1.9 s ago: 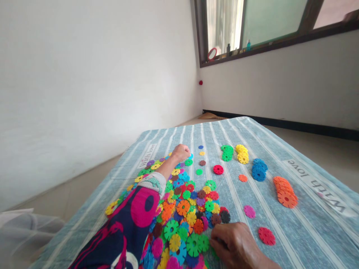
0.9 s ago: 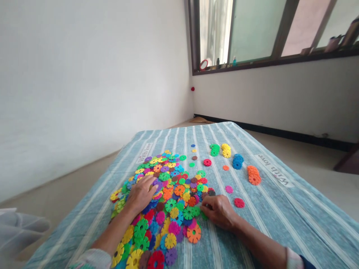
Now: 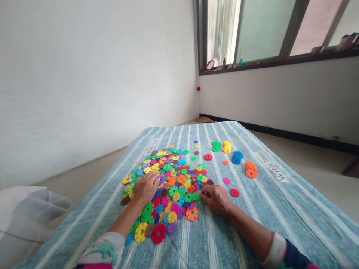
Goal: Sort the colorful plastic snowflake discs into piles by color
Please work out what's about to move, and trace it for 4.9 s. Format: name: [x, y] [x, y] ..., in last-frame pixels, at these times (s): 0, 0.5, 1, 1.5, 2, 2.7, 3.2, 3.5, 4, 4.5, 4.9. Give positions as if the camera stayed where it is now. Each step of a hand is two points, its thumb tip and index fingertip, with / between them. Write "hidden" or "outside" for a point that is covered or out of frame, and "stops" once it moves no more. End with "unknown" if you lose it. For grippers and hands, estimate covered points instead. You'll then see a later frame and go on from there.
light blue snowflake disc: hidden hidden hidden hidden hidden hidden hidden hidden [187, 157] [180, 166] [182, 181]
left hand: [159, 179]/[161, 177] [158, 180]/[161, 178] [157, 181]/[160, 180] [158, 180]/[161, 179] [162, 178]/[165, 179] [178, 183]/[181, 180] [176, 181]/[180, 178] [176, 181]/[179, 178] [178, 183]/[180, 180] [179, 183]/[180, 180] [183, 187]/[183, 182]
right hand: [203, 196]/[202, 199] [203, 196]/[203, 199] [204, 195]/[203, 199] [203, 196]/[203, 200] [203, 197]/[204, 202] [185, 166]/[185, 163] [178, 165]/[181, 160] [181, 164]/[183, 159] [188, 156]/[189, 155] [180, 165]/[181, 165] [182, 178]/[183, 179]

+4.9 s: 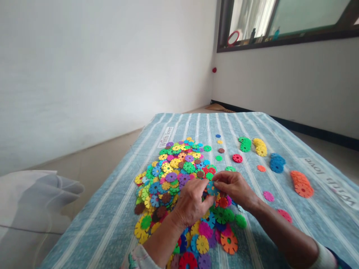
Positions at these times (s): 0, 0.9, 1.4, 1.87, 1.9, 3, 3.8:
light blue snowflake disc: [211, 188] [194, 178] [194, 177] [194, 177] [194, 177] [205, 180] [209, 188]
dark blue snowflake disc: hidden hidden [235, 189] [235, 189] [235, 189] [232, 186] [220, 192]
left hand: [212, 196]/[213, 189] [193, 175]/[192, 179] [194, 176]/[191, 178] [194, 175]/[192, 180] [194, 176]/[192, 180] [204, 180]/[202, 182] [215, 193]/[212, 190]
right hand: [213, 185]/[212, 186] [229, 185]/[225, 184] [240, 194]/[238, 194] [235, 201]/[237, 193] [235, 201]/[236, 192] [237, 179]/[238, 195] [217, 196]/[215, 195]

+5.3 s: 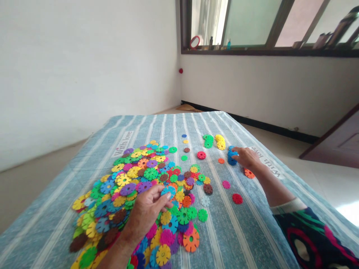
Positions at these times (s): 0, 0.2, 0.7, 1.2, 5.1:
right hand: [234, 156]/[232, 151] [230, 158]/[230, 155] [205, 179]/[204, 178] [204, 177]/[206, 179] [206, 136]/[205, 134]

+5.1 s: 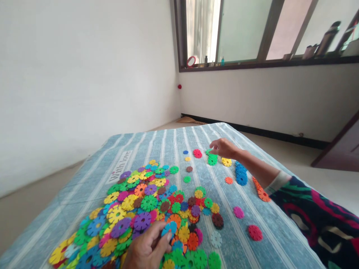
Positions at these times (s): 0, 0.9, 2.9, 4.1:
light blue snowflake disc: [169, 230] [169, 229] [70, 224] [80, 229]
heap of mixed-color snowflake discs: [145, 220] [145, 220] [149, 237] [156, 212]
left hand: [169, 236]/[170, 235] [170, 233]/[172, 231] [69, 225]/[70, 223] [79, 229]/[78, 227]
right hand: [211, 153]/[210, 149] outside outside outside

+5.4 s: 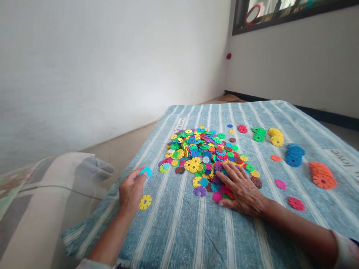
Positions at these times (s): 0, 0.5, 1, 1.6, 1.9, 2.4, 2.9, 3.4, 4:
light blue snowflake disc: [146, 173] [161, 161] [175, 150] [217, 151] [218, 156] [223, 155] [218, 153] [216, 153] [216, 153]
heap of mixed-color snowflake discs: [205, 158] [198, 150] [197, 149] [192, 147] [191, 147] [194, 150] stops
right hand: [219, 203]/[215, 173] [194, 170]/[197, 149] [254, 189]/[259, 166] [216, 170]/[223, 148] [214, 167]/[218, 149] [222, 163]/[219, 158] [221, 173]/[215, 168] stops

